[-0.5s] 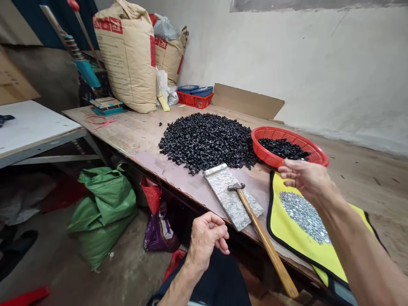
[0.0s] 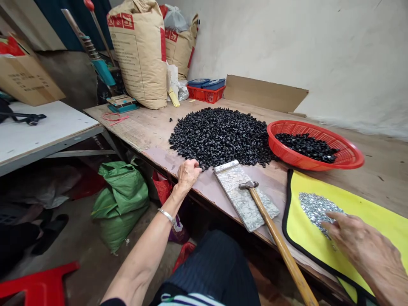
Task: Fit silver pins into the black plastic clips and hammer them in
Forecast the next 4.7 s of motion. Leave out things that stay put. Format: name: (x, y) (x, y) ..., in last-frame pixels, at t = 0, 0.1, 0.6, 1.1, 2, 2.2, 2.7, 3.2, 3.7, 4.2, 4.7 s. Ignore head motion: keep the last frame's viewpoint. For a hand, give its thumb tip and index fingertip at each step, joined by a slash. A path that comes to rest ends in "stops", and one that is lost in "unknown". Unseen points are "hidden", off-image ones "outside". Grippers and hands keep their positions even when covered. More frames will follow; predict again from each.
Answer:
black plastic clip: hidden hidden hidden (207, 171) (219, 173) (219, 177) (231, 201) (234, 210) (236, 212) (235, 216) (241, 223)
small silver pin: hidden hidden hidden hidden (280, 220) (252, 209) (236, 203) (236, 209) (238, 210) hidden hidden
left hand: (200, 168)/(201, 167) (201, 167)/(202, 166) (202, 168)/(203, 169) (206, 171)/(207, 174) (221, 175)/(218, 171) (222, 179)/(219, 170) (234, 204)/(231, 201) (239, 214)/(237, 210) (240, 216)/(238, 214) (239, 218)/(238, 216) (243, 225)/(241, 224)

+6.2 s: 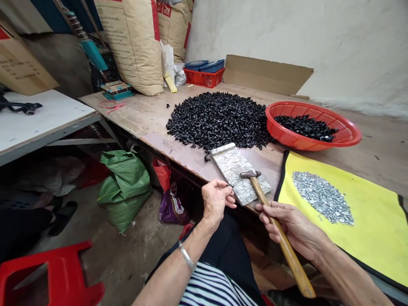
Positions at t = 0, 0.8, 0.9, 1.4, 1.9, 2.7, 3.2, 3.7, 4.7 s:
wooden-handled hammer: (267, 209) (265, 210) (277, 209) (263, 207) (264, 200) stops
black plastic clip: (231, 185) (229, 188) (230, 188) (229, 186) (227, 182) (200, 183) (203, 184) (224, 192) (235, 204)
left hand: (234, 186)/(228, 186) (232, 189)/(227, 188) (233, 188)/(228, 188) (231, 187)/(227, 187) (226, 182)/(222, 182) (202, 182)/(198, 184) (207, 185)/(202, 184) (227, 195)/(223, 193) (239, 208)/(237, 206)
right hand: (260, 205)/(260, 208) (266, 216)/(262, 210) (267, 215)/(265, 203) (263, 212)/(261, 200) (258, 195)/(252, 188) (228, 184)/(226, 188) (229, 185)/(227, 188) (232, 187)/(231, 192) (240, 204)/(243, 205)

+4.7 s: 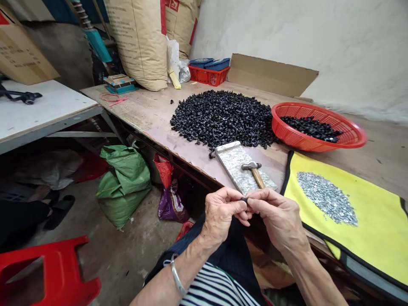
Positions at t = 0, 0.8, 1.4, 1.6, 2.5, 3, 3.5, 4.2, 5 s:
black plastic clip: (244, 200) (250, 194) (238, 184) (235, 182) (229, 183) (221, 183) (224, 185) (234, 193) (244, 197)
left hand: (249, 204)/(246, 202) (255, 195)/(250, 195) (242, 184)/(235, 184) (240, 183)/(233, 183) (234, 183)/(227, 184) (224, 183)/(218, 185) (227, 186)/(222, 187) (237, 196)/(235, 196) (250, 199)/(245, 199)
right hand: (249, 201)/(252, 201) (255, 193)/(257, 195) (258, 184)/(262, 184) (260, 189)/(267, 191) (265, 190)/(262, 187) (238, 177)/(236, 179) (234, 182)/(234, 187) (236, 191)/(239, 191) (248, 196)/(251, 198)

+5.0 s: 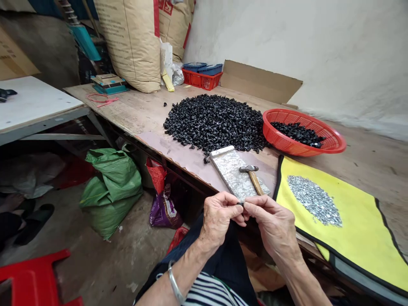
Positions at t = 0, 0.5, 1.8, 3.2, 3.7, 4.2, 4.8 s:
black plastic clip: (241, 204) (233, 192) (232, 187) (225, 183) (233, 188) (237, 194) (239, 194)
left hand: (246, 207)/(242, 207) (238, 191)/(231, 192) (236, 189)/(231, 190) (225, 186)/(224, 186) (234, 189)/(232, 191) (238, 194)/(237, 196) (242, 193)/(238, 195)

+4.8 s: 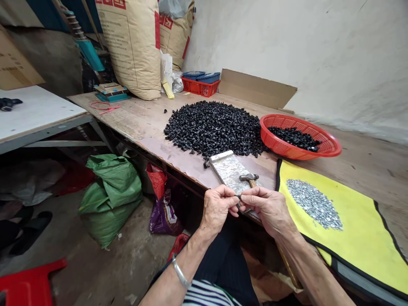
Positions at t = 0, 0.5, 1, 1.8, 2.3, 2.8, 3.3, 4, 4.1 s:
wooden-handled hammer: (265, 214) (267, 213) (268, 209) (259, 206) (258, 205) (260, 206) (255, 207) (259, 209) (264, 208)
black plastic clip: (239, 198) (231, 185) (229, 187) stops
left hand: (242, 197)/(238, 199) (234, 186)/(228, 187) (229, 188)/(226, 188) stops
right hand: (241, 196)/(244, 197) (260, 211)/(265, 211) (260, 210)/(265, 218) (258, 210)/(257, 200) (258, 210)/(256, 197) (261, 212)/(261, 194) (257, 210)/(256, 195) (258, 212)/(258, 198) (260, 213)/(260, 196)

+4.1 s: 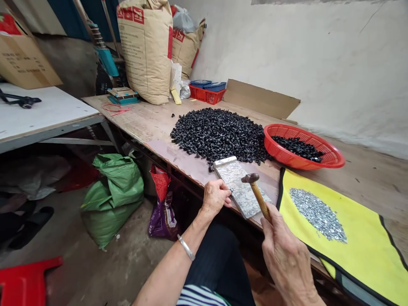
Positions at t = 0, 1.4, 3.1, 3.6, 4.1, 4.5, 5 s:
black plastic clip: (231, 192) (235, 213) hidden hidden hidden hidden hidden
black plastic clip: (211, 168) (211, 168) (211, 168) (211, 168) (217, 175) (223, 183) (248, 199)
left hand: (230, 193)/(229, 193) (237, 214)/(231, 217) unknown
right hand: (263, 218)/(263, 201) (260, 209)/(258, 209) (313, 148)/(306, 153) (239, 168)/(235, 169) (214, 170)/(210, 172) (226, 183)/(226, 184) (252, 201)/(249, 202)

